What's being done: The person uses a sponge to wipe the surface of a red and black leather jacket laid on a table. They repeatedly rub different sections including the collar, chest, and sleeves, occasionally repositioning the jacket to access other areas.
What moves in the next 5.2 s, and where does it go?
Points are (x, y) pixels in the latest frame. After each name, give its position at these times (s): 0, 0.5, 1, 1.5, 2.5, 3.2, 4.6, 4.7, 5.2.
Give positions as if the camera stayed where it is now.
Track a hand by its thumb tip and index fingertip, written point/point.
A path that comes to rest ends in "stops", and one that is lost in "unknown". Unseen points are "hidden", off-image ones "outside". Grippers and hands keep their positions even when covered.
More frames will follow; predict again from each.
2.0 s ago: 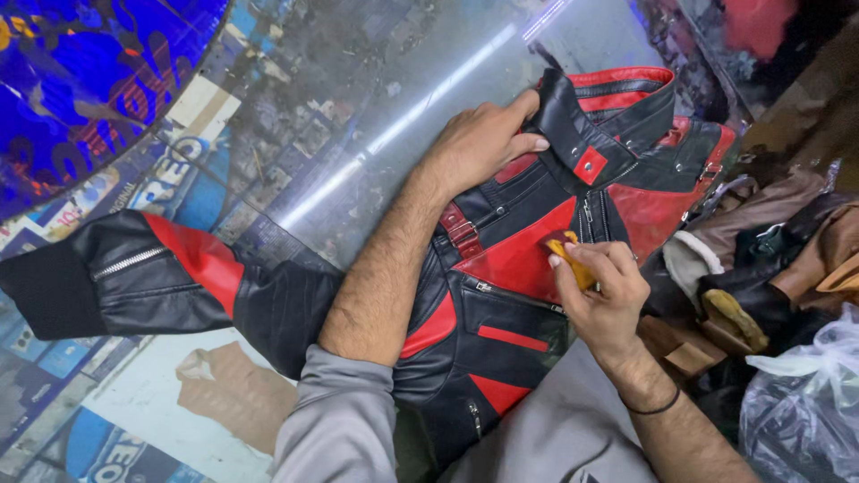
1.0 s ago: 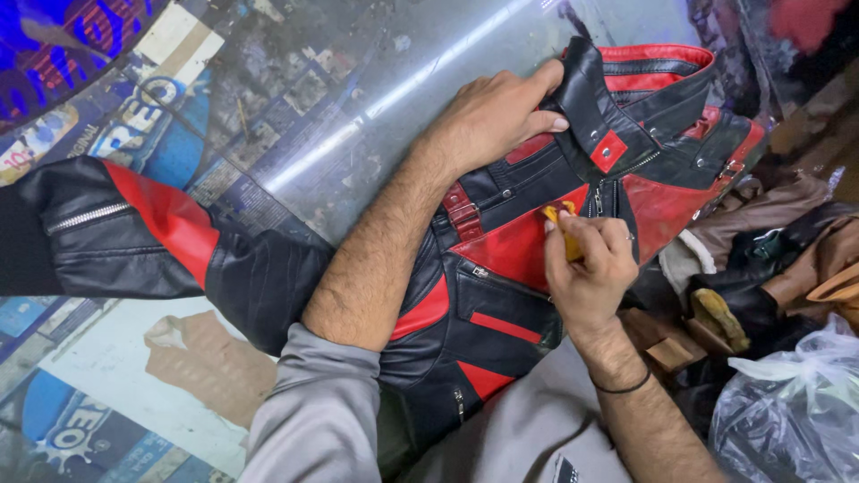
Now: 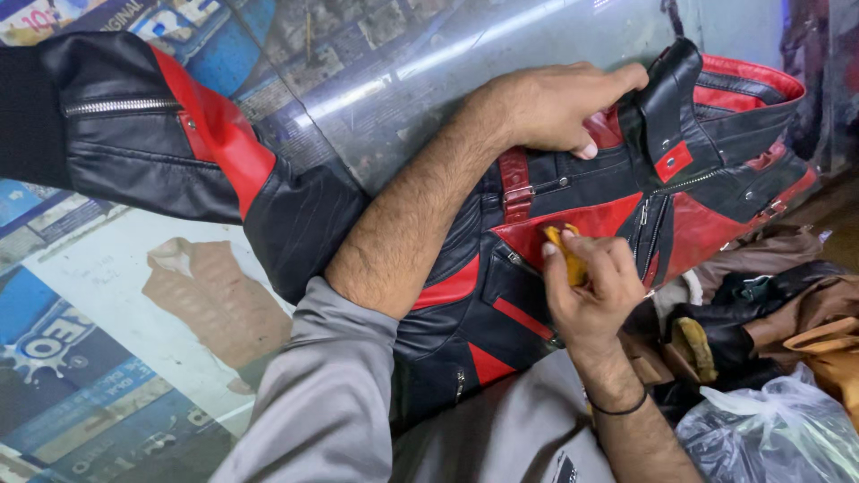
red and black leather jacket: (530, 241) (526, 245) (519, 245) (535, 245) (504, 248) (537, 246) (536, 241) (521, 238) (533, 240)
small yellow sponge stained red: (566, 251) (564, 240) (548, 244) (578, 238) (529, 256) (583, 232) (588, 241) (557, 245) (580, 241)
left hand: (588, 154)/(631, 88) (582, 156)/(623, 90) (579, 154)/(616, 85) (584, 156)/(622, 90) (578, 152)/(618, 83) (580, 149)/(635, 81) (588, 151)/(647, 81) (586, 149)/(645, 82) (583, 147)/(639, 80)
right hand: (550, 243)/(565, 236) (549, 232)/(562, 228) (546, 234)/(560, 226) (580, 230)/(593, 220) (534, 246)/(547, 236) (569, 248)/(567, 238) (564, 239)/(575, 230) (550, 240)/(563, 230) (578, 236)/(593, 226)

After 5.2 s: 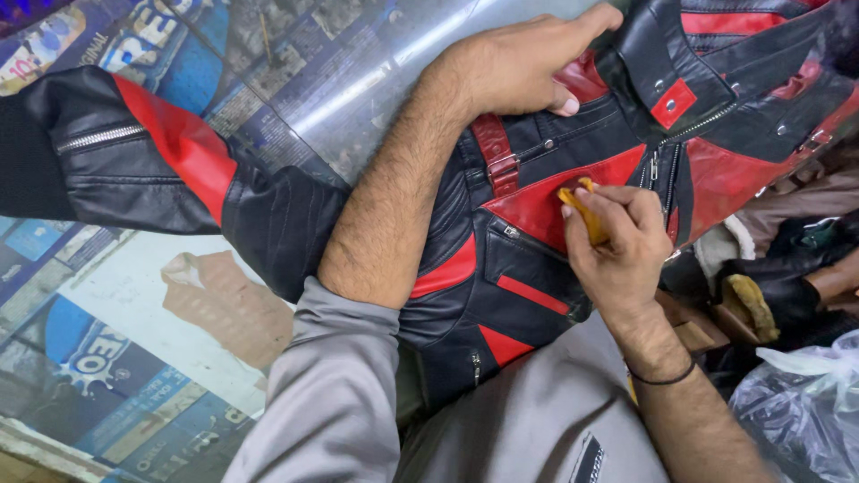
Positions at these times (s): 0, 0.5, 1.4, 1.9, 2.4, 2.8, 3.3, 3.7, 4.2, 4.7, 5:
red and black leather jacket: (537, 217) (517, 214) (523, 216) (534, 217) (545, 217) (540, 212) (535, 211) (531, 197) (518, 200) (539, 205) (539, 206)
small yellow sponge stained red: (582, 208) (529, 222) (564, 222) (585, 230) (614, 238) (602, 233) (602, 207) (578, 222) (580, 202) (580, 241) (584, 238)
left hand: (568, 111)/(610, 27) (564, 111)/(601, 26) (568, 119)/(617, 28) (577, 118)/(629, 38) (575, 112)/(632, 30) (574, 112)/(631, 32) (572, 110)/(635, 30) (581, 107)/(637, 22) (575, 105)/(638, 17) (577, 107)/(635, 25) (579, 113)/(638, 29)
right hand: (580, 203)/(591, 189) (532, 231)/(532, 214) (587, 229)/(578, 214) (608, 250)/(592, 234) (623, 265)/(608, 249) (607, 274)/(591, 253) (602, 247)/(583, 229) (599, 245)/(579, 230) (586, 236)/(569, 222) (602, 264)/(585, 249) (606, 263)/(590, 245)

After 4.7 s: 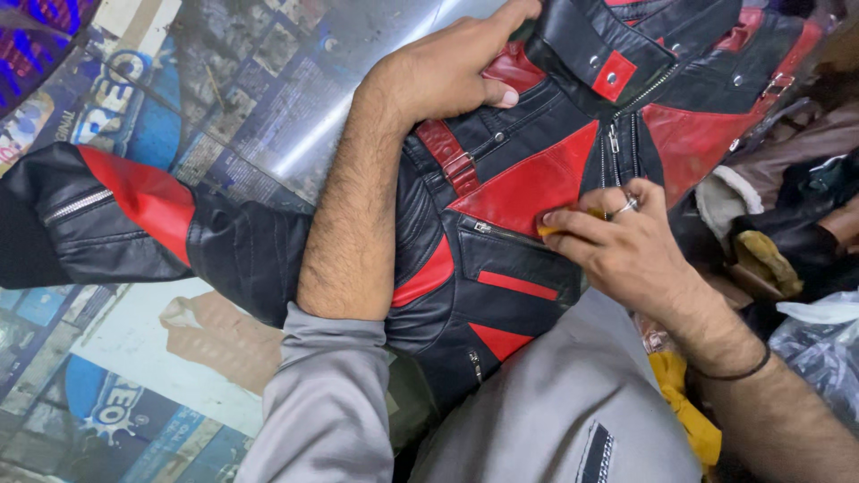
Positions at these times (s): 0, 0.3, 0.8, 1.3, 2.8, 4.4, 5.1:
red and black leather jacket: (526, 199) (525, 200) (520, 177) (514, 132) (695, 142) (477, 322) (434, 287)
small yellow sponge stained red: (552, 225) (553, 222) (702, 162) (738, 155) outside hidden outside
left hand: (508, 102)/(532, 12) (509, 107)/(533, 14) (501, 78)/outside outside (515, 315)/(377, 183) (330, 421)/(323, 415) (342, 396)/(319, 397)
right hand: (581, 243)/(558, 233) (582, 241)/(560, 228) (703, 195)/(731, 167) (747, 174)/(744, 127) outside unknown

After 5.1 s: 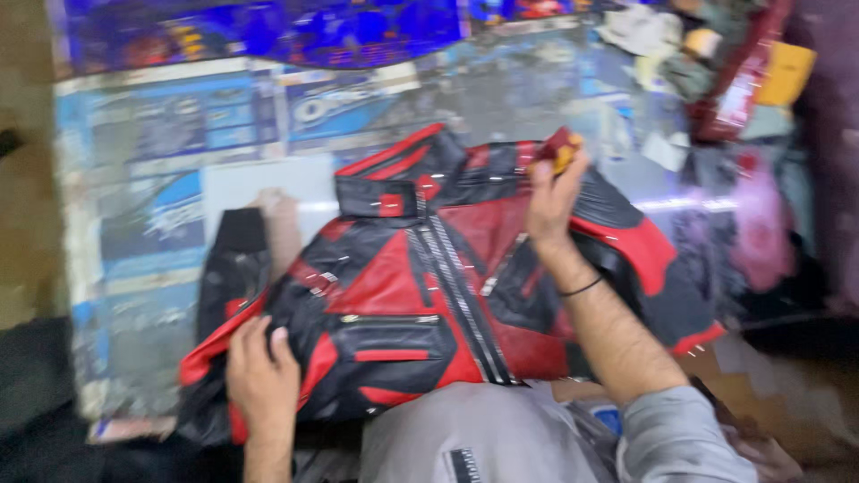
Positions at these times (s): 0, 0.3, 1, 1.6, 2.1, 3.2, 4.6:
red and black leather jacket: (423, 288) (417, 303) (429, 310) (423, 305) (440, 272) (440, 283) (436, 283)
small yellow sponge stained red: (560, 149) (688, 274) (787, 250) (771, 266) (833, 243) (585, 284) (614, 275)
left hand: (278, 333)/(263, 322) (278, 306)/(276, 311) (268, 322)/(270, 318) (272, 315)/(269, 312) (292, 270)/(287, 269) (287, 256)/(282, 261) (165, 261)/(72, 243)
right hand: (545, 165)/(571, 139) (671, 280)/(694, 261) (782, 258)/(784, 248) (792, 275)/(786, 263) (843, 252)/(844, 239) (581, 295)/(583, 267) (622, 282)/(613, 245)

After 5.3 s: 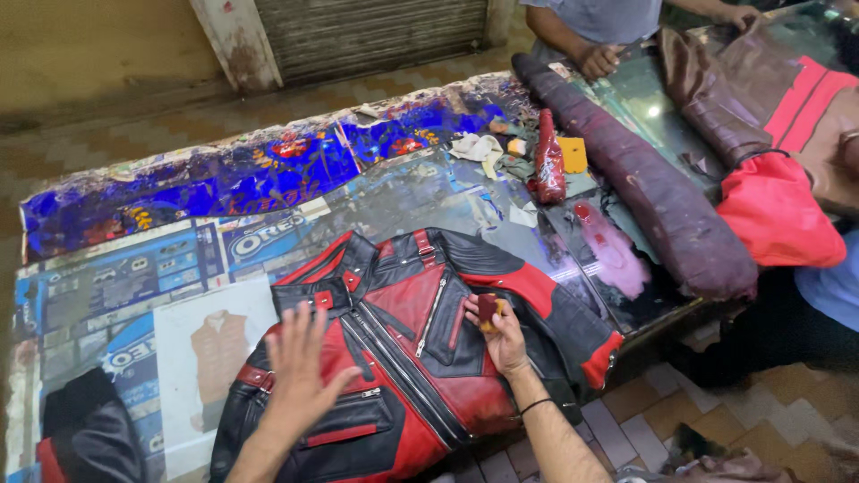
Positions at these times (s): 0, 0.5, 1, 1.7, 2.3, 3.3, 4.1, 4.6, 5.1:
red and black leather jacket: (376, 362) (370, 345) (367, 353) (353, 345) (366, 362) (345, 355) (345, 355) (345, 355) (360, 354)
small yellow sponge stained red: (490, 311) (495, 296) (489, 303) (474, 306) (456, 365) (464, 361) (433, 353) (432, 372) (454, 371)
left hand: (358, 372)/(318, 311) (238, 418)/(213, 400) (229, 385)/(218, 377) (256, 306)/(257, 306) (274, 315)/(275, 316) (308, 378)/(311, 322) (352, 391)/(345, 315) (334, 364)/(324, 309) (296, 327)/(282, 314)
right hand: (496, 314)/(484, 296) (503, 301)/(489, 283) (498, 308)/(486, 287) (481, 311)/(477, 290) (463, 375)/(460, 347) (472, 371)/(466, 347) (428, 354)/(434, 332) (436, 378)/(438, 353) (460, 382)/(458, 354)

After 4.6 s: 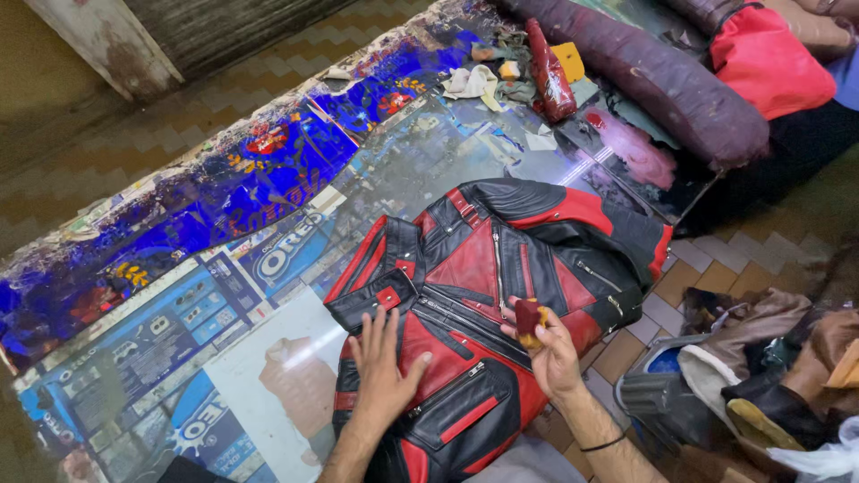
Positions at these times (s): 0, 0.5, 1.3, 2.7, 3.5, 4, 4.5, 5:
red and black leather jacket: (456, 342) (457, 337) (431, 353) (369, 406) (368, 410) (365, 409) (368, 411) (372, 415)
small yellow sponge stained red: (530, 322) (543, 311) (534, 318) (390, 367) (376, 378) (372, 373) (373, 380) (374, 388)
left hand: (430, 357)/(392, 309) (364, 339)/(338, 332) (375, 352)/(352, 356) (343, 389)/(337, 381) stops
right hand: (541, 326)/(524, 301) (556, 319)/(535, 294) (546, 322)/(524, 303) (397, 373)/(382, 359) (387, 377)/(372, 370) (381, 375)/(369, 365) (382, 382)/(371, 372) (384, 393)/(370, 382)

